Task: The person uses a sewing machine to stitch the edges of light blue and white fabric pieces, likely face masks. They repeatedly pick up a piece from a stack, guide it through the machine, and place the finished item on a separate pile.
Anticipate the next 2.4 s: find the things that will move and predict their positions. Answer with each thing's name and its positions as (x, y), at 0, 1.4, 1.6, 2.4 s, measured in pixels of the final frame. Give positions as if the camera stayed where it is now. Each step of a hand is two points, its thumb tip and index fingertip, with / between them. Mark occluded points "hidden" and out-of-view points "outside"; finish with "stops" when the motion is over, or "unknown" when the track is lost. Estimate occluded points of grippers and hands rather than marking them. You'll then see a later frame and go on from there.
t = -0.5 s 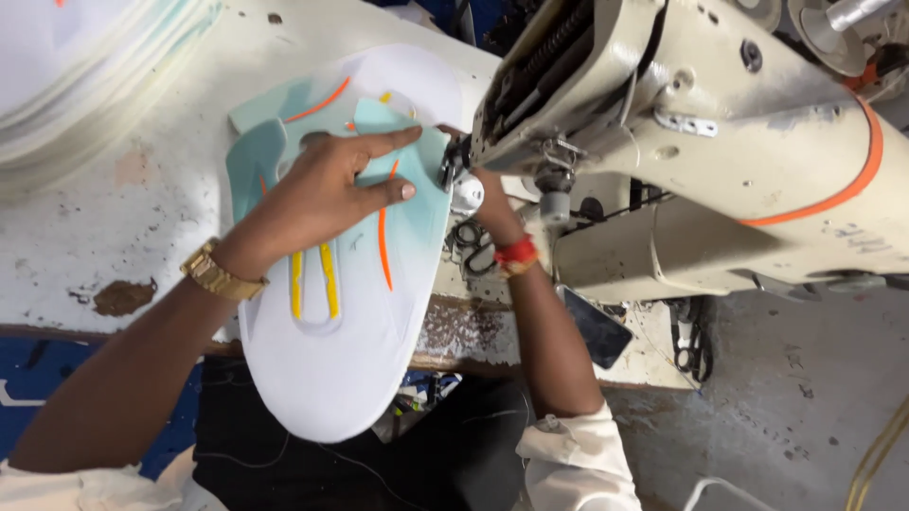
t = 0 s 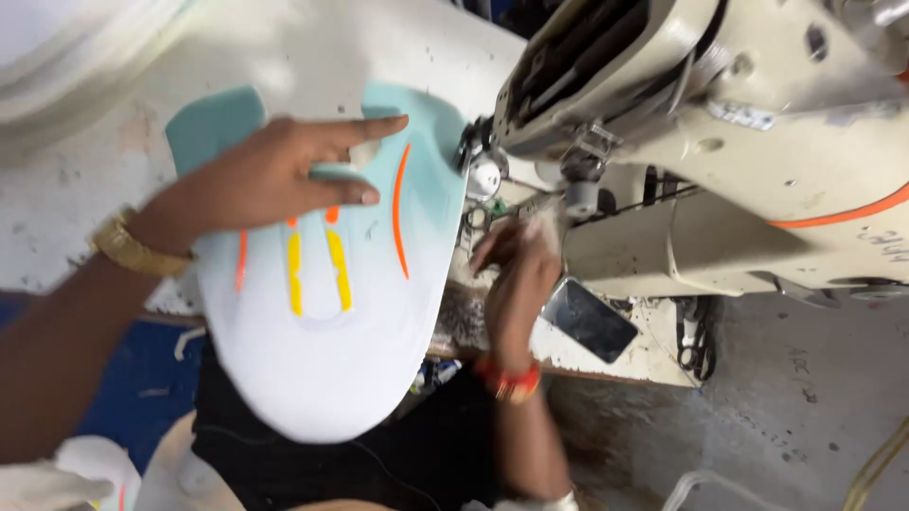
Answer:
light blue and white fabric piece with orange and yellow stripes: (324, 255) (302, 112) (271, 133) (309, 213)
right hand: (541, 226)/(490, 238) (419, 204)/(403, 221) (419, 205)/(401, 226) (427, 223)/(410, 230)

